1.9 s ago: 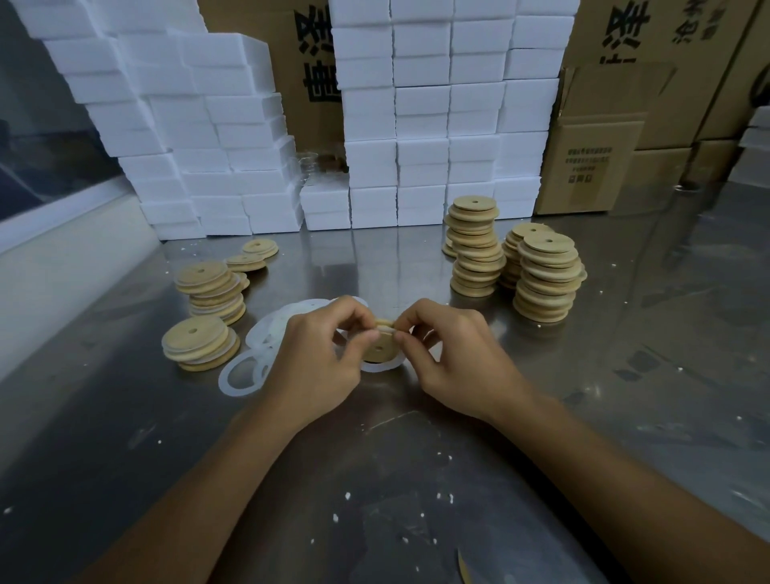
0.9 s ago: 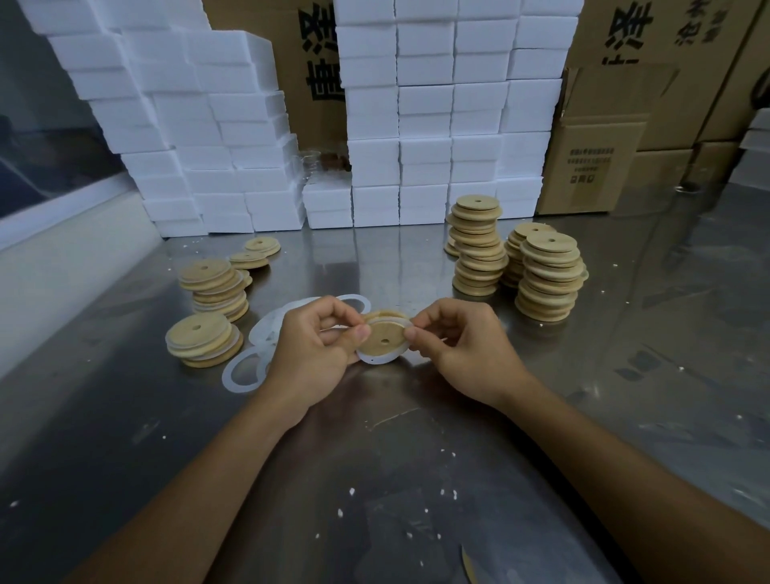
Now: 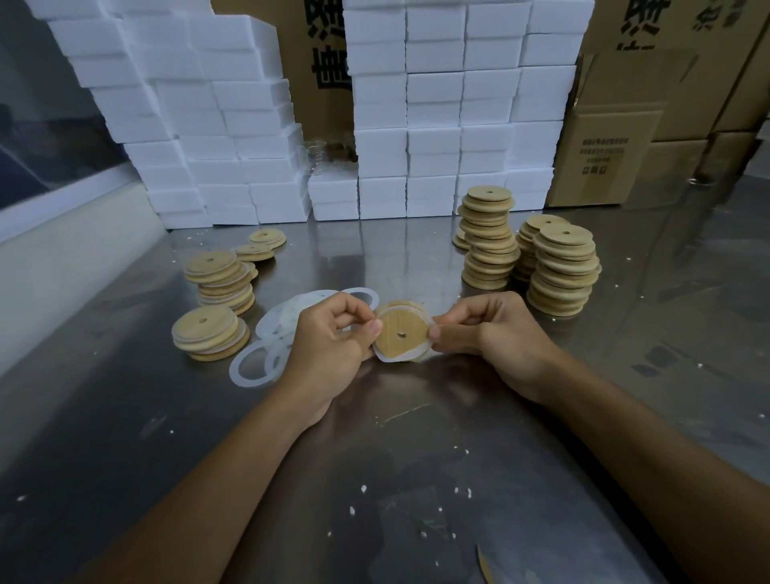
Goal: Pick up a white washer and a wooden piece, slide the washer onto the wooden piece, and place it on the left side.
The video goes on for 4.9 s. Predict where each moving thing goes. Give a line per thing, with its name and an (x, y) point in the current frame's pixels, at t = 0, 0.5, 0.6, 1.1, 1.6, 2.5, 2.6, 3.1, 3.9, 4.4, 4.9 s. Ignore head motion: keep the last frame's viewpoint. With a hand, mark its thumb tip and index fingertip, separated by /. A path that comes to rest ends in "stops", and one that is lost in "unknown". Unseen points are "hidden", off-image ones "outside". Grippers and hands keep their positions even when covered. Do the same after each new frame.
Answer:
round wooden lid with hole: (402, 331) (404, 332) (403, 331) (404, 336) (392, 332) (387, 325) (387, 325) (399, 327) (406, 327) (399, 329) (248, 278)
white ring washer: (402, 336) (405, 336) (403, 336) (405, 340) (391, 335) (388, 327) (387, 328) (399, 328) (406, 328) (400, 329) (248, 279)
left hand: (377, 324)/(373, 323) (392, 319)/(394, 317) (386, 318)/(389, 316) (385, 327)/(384, 322) (374, 320)/(371, 317) (363, 315)/(362, 311) (363, 315)/(362, 311) (373, 318)/(370, 318) (383, 325)/(377, 331) (371, 322)/(370, 326) (233, 297)/(258, 304)
right hand: (430, 335)/(432, 336) (419, 321)/(416, 314) (419, 322)/(426, 317) (425, 330)/(430, 331) (413, 328)/(416, 328) (410, 326)/(416, 324) (406, 327)/(415, 326) (419, 315)/(423, 318) (424, 313)/(433, 319) (420, 319)/(420, 317) (419, 326)/(414, 323)

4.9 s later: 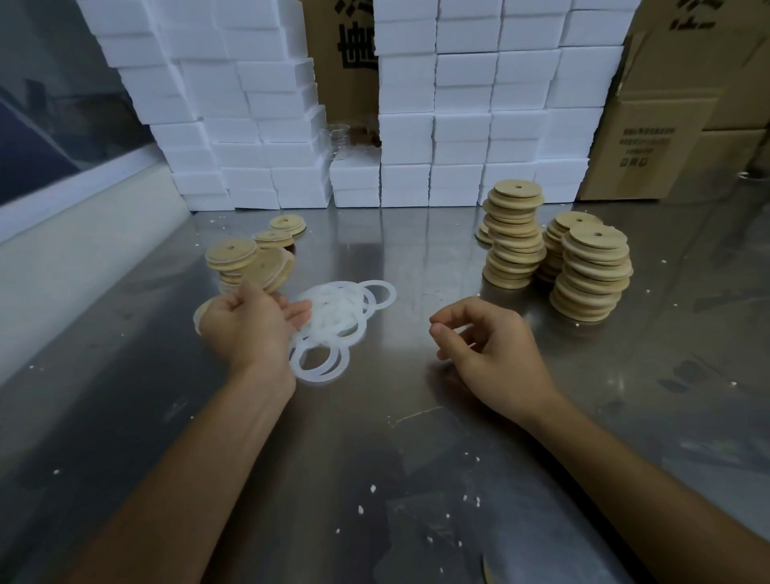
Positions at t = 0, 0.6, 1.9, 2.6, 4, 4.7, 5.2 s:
round wooden lid with hole: (267, 271) (231, 294) stops
round wooden lid with hole: (597, 240) (597, 240) (590, 246) (497, 280) (421, 330) (418, 328) (416, 327)
white ring washer: hidden hidden hidden (388, 325) (420, 331) stops
left hand: (252, 288)/(276, 297) (240, 313)/(261, 302) (353, 316)/(357, 310) (379, 313)/(387, 309) (398, 320)/(397, 322) (385, 321)/(390, 324) (383, 328)/(385, 331)
right hand: (436, 327)/(431, 323) (433, 330)/(431, 331) (586, 263)/(591, 236) (512, 272)/(506, 270) (433, 316)/(437, 324) (442, 319)/(447, 328) (443, 329)/(449, 338)

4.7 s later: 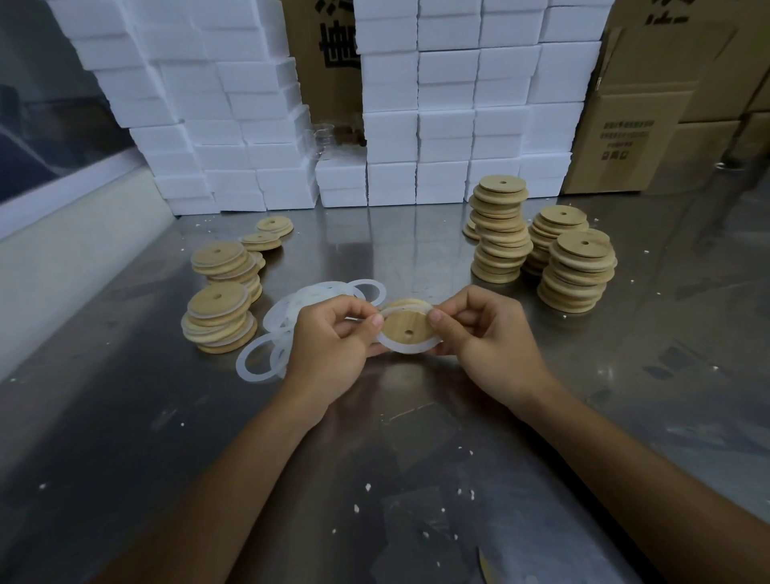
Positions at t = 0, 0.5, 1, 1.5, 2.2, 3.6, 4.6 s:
left hand: (376, 319)/(380, 322) (373, 327)/(376, 329) (375, 334)/(378, 334) (385, 332)/(380, 318) (400, 324)/(394, 326) (387, 325)/(376, 324) (394, 319)/(395, 314)
right hand: (432, 315)/(437, 324) (433, 325)/(440, 333) (430, 329)/(436, 334) (433, 322)/(430, 316) (421, 322)/(423, 313) (434, 310)/(435, 315) (436, 303)/(439, 304)

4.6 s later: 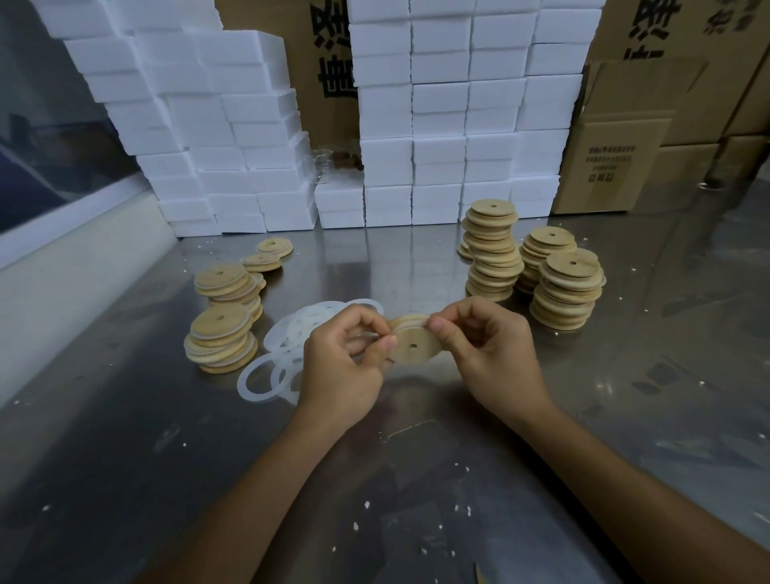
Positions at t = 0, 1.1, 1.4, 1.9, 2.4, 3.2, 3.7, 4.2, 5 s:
round wooden lid with hole: (413, 341) (415, 341) (408, 328) (220, 289) (201, 313) stops
white ring washer: (413, 340) (414, 341) (408, 328) (220, 290) hidden hidden hidden hidden hidden
round wooden lid with hole: (573, 265) (573, 265) (573, 265) (573, 265) (573, 265) (569, 267) (488, 295) (462, 316) (416, 351)
white ring washer: hidden hidden hidden hidden hidden hidden (361, 349) (361, 345) (412, 347)
left hand: (391, 338)/(392, 334) (388, 333)/(388, 337) (371, 325)/(373, 332) (249, 310)/(261, 308) (271, 299)/(274, 304) (320, 359)/(330, 341) (359, 357)/(374, 342) (359, 340)/(371, 326) (393, 332)/(384, 326)
right hand: (431, 323)/(434, 324) (425, 324)/(430, 322) (436, 312)/(440, 329) (434, 316)/(438, 337) (442, 312)/(444, 335) (561, 282)/(561, 253) (477, 289)/(479, 272) (444, 322)/(459, 284) (418, 325)/(411, 326)

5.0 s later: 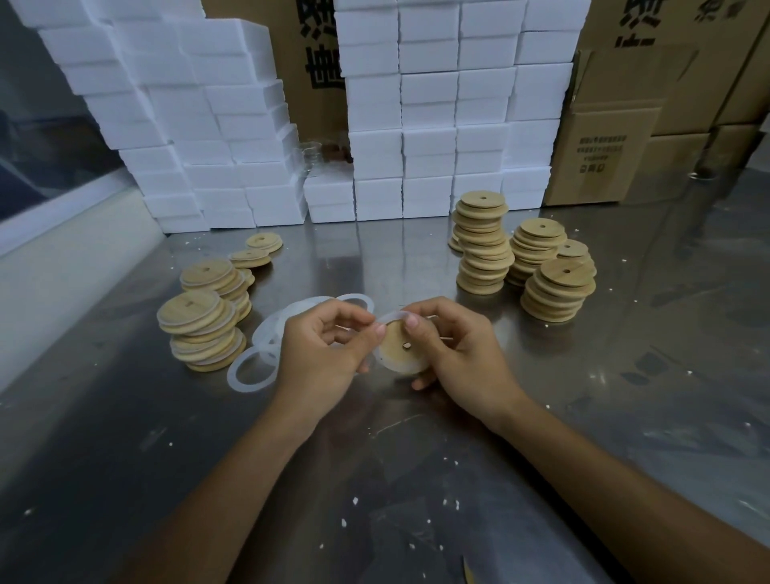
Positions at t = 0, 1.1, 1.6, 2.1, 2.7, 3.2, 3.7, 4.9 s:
left hand: (381, 327)/(372, 321) (369, 333)/(372, 331) (367, 346)/(367, 345) (379, 343)/(375, 339) (375, 342)/(369, 341) (379, 343)/(372, 346) (386, 336)/(380, 332) (374, 335)/(367, 338)
right hand: (406, 319)/(400, 321) (408, 332)/(412, 333) (413, 334)/(415, 332) (405, 333)/(412, 332) (414, 332)/(419, 334) (420, 330)/(424, 333) (404, 337)/(414, 335) (416, 334)/(424, 342)

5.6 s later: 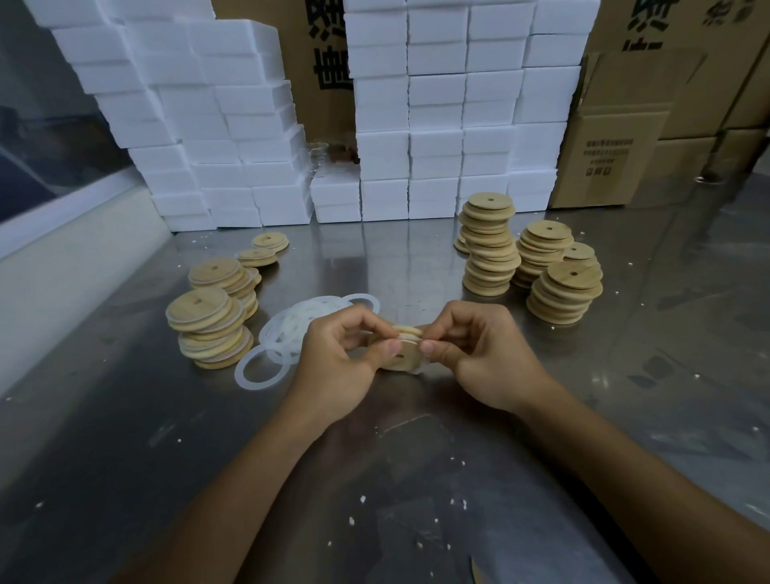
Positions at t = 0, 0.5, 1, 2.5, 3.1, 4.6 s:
round wooden lid with hole: (402, 349) (406, 345) (403, 340) (277, 248) (193, 301) (193, 301)
white ring washer: (403, 353) (406, 346) (403, 341) (280, 248) hidden hidden
round wooden lid with hole: (574, 273) (574, 273) (574, 273) (574, 273) (574, 273) (419, 346)
white ring washer: hidden hidden hidden (350, 354) (350, 354) (422, 349)
left hand: (397, 343)/(395, 336) (390, 335)/(379, 339) (384, 332)/(373, 340) (253, 279)/(262, 283) (160, 302)/(177, 301) (390, 332)/(405, 346)
right hand: (422, 347)/(428, 346) (426, 324)/(435, 334) (425, 327)/(432, 338) (430, 324)/(432, 325) (453, 303)/(454, 303) (414, 323)/(400, 330)

